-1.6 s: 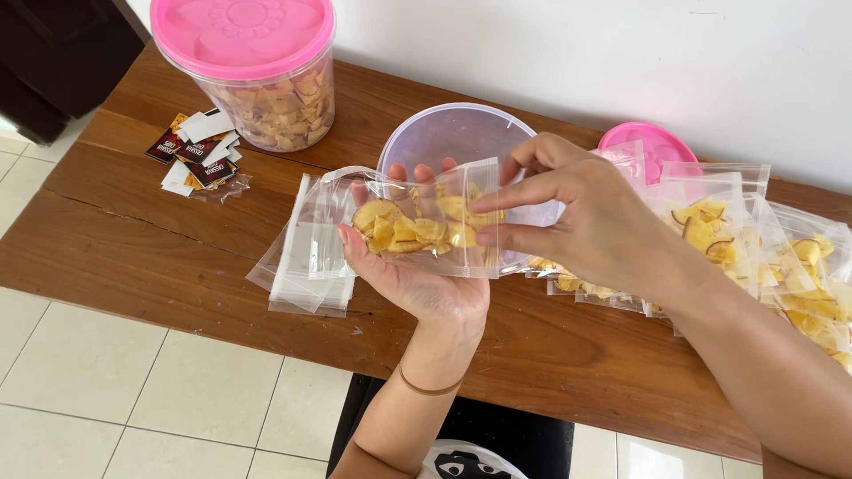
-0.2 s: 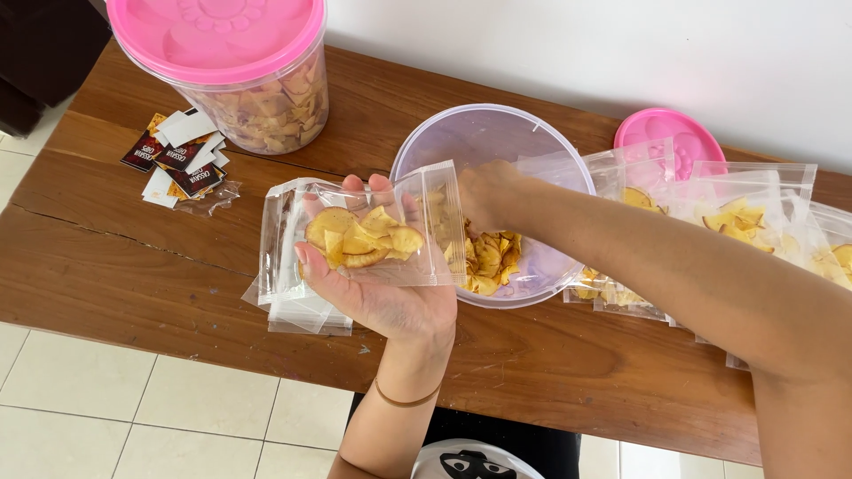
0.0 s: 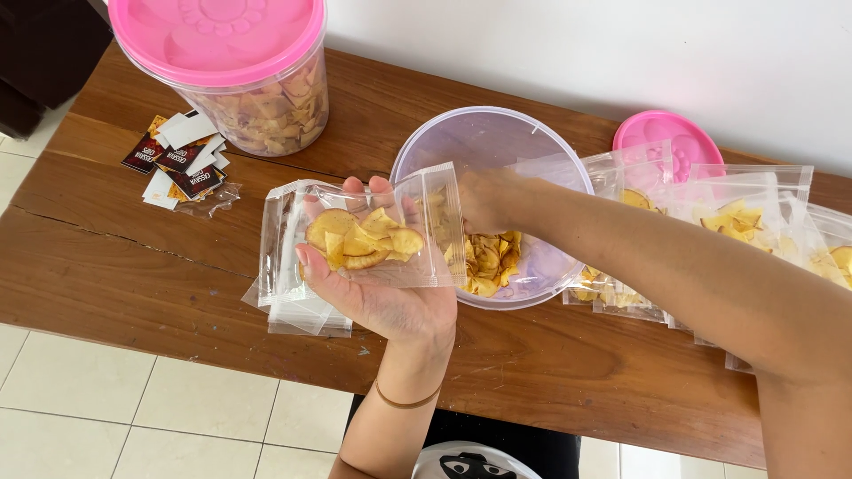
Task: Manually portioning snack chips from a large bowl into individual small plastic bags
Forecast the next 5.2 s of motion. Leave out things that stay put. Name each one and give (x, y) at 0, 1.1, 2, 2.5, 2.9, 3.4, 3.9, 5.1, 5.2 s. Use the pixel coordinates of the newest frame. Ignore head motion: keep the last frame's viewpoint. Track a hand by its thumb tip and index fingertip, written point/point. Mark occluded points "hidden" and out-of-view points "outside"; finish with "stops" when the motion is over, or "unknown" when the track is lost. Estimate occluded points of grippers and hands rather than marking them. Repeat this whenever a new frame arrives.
clear plastic bag with chips: (366, 236) (363, 237) (442, 263) (438, 266) (444, 255) (586, 331) (598, 331) (617, 337) (614, 341)
pinch of yellow chips: hidden (469, 221) (476, 246) hidden hidden hidden hidden hidden hidden
left hand: (301, 249)/(311, 203) (299, 248)/(310, 206) (366, 275)/(385, 232) (373, 278)/(373, 221) (417, 278)/(348, 223) (459, 276)/(463, 216) (617, 309)/(608, 277) (586, 301)/(599, 300) (598, 295)/(617, 290)
right hand: (455, 227)/(445, 208) (469, 230)/(508, 214) (483, 247)/(486, 208) (508, 261)/(465, 255) (540, 269)/(520, 268) (667, 286)/(644, 246) (649, 276)/(640, 256) (677, 302)/(640, 300) (689, 304)/(632, 298)

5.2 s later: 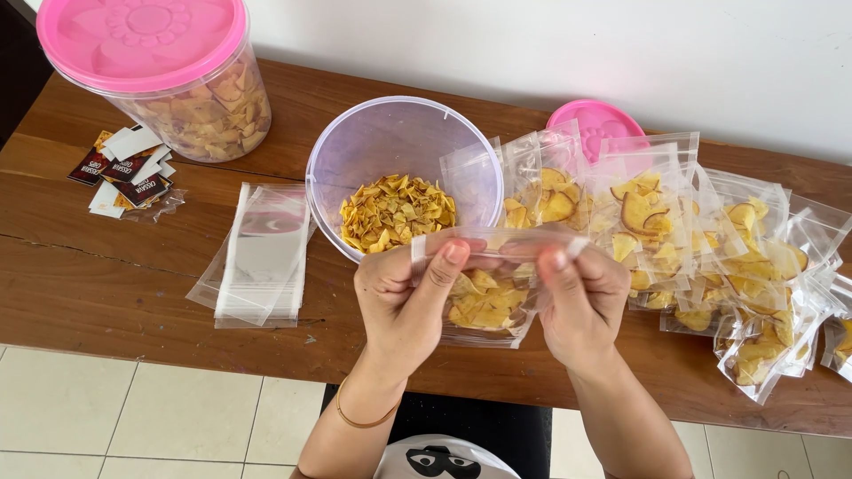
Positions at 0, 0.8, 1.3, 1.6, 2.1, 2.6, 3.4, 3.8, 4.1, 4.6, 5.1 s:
clear plastic bag with chips: (490, 289) (516, 296) (496, 302) (506, 290) (508, 280) (502, 284) (524, 274) (559, 243) (590, 267) (580, 271) (518, 281)
left hand: (463, 245)/(484, 241) (517, 374)/(521, 236) (494, 292)/(509, 264) (499, 292)/(499, 277) (496, 269)/(500, 266) (471, 264)/(475, 258) (504, 241)/(507, 250) (525, 204)/(518, 223) (295, 194)/(397, 133) (350, 232)/(355, 222) (529, 244)/(518, 207)
right hand: (553, 250)/(512, 252) (539, 369)/(529, 282) (518, 280)/(521, 260) (506, 286)/(515, 285) (524, 268)/(516, 270) (561, 272)/(546, 272) (538, 248)/(545, 253) (588, 240)/(583, 217) (657, 253)/(647, 235) (640, 262)/(630, 240) (544, 242)/(543, 237)

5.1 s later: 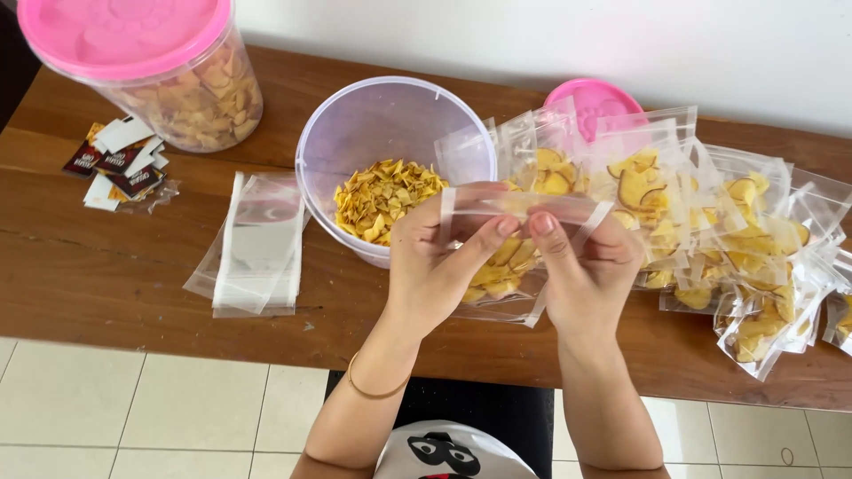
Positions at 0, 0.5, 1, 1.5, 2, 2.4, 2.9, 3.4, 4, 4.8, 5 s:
clear plastic bag with chips: (513, 255) (514, 280) (663, 213) (541, 168) stops
empty clear zip bag: hidden hidden hidden hidden hidden hidden hidden (253, 239) (260, 238) (360, 282) (445, 299)
left hand: (520, 213)/(510, 177) (484, 226)/(514, 248) (496, 289)/(453, 206) (536, 244)/(524, 198) (508, 218)/(503, 175) (522, 237)/(509, 194) (555, 363)/(540, 355) (302, 249)/(208, 213) (309, 233)/(214, 194) (264, 287)/(404, 239) (366, 289)/(497, 291)
right hand: (536, 212)/(535, 208) (590, 246)/(556, 249) (692, 262)/(716, 248) (626, 171)/(639, 153) (598, 157)/(604, 142) (561, 167)/(567, 155) (651, 239)/(649, 220) (407, 344)/(402, 340) (410, 316)/(399, 312) (526, 272)/(535, 274) (563, 243)/(534, 183)

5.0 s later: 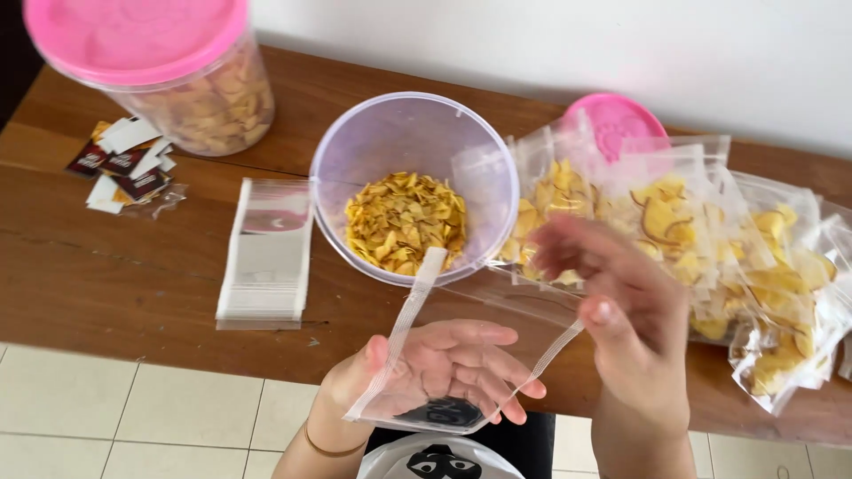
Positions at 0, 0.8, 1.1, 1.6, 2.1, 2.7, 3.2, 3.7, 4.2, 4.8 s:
empty clear zip bag: (459, 349) (500, 249) (474, 204) (503, 239) (500, 242) (486, 280) (489, 235) (486, 262) (464, 248) (551, 228)
left hand: (377, 338)/(513, 338) (414, 289)/(411, 262) (466, 289)/(465, 259) (480, 352)/(490, 311) (472, 353)/(487, 320) (357, 253)/(381, 262) (552, 381)/(511, 307) (531, 361)/(495, 327) (427, 300)/(448, 307) (452, 362)/(420, 368)
right hand: (588, 298)/(556, 225) (600, 244)/(607, 210) (497, 307)/(508, 292) (481, 358)/(516, 313) (477, 358)/(512, 316) (637, 301)/(573, 257) (543, 316)/(533, 266) (542, 348)/(514, 301) (513, 352)/(520, 317) (653, 328)/(614, 300)

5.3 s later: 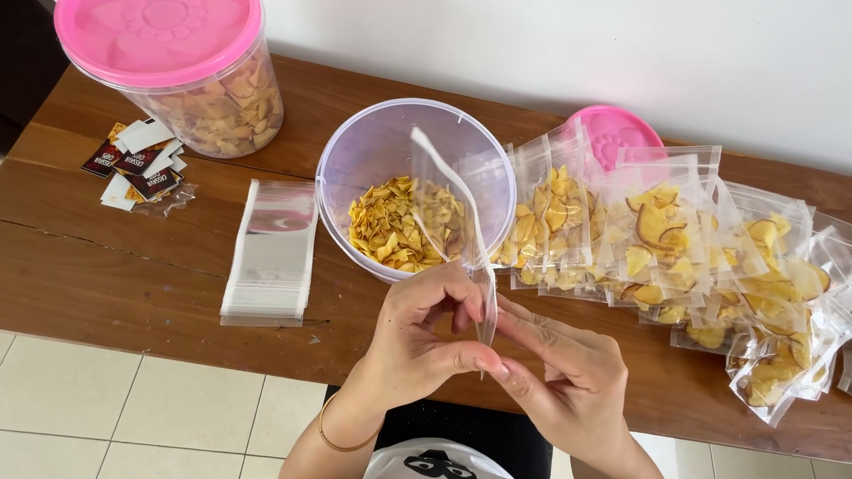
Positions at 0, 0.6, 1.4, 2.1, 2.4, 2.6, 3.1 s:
empty clear zip bag: (463, 239) (460, 250) (464, 251) (481, 230) (463, 252) (470, 244) (550, 205)
left hand: (493, 364)/(473, 328) (492, 359)/(468, 331) (513, 397)/(475, 338) (497, 337)/(493, 322) (527, 383)/(511, 361) (534, 384)/(511, 312) (513, 292)/(522, 243)
right hand: (488, 367)/(499, 310) (492, 372)/(494, 322) (514, 379)/(503, 327) (489, 370)/(514, 299) (516, 366)/(539, 356) (513, 332)/(526, 326) (533, 285)/(521, 286)

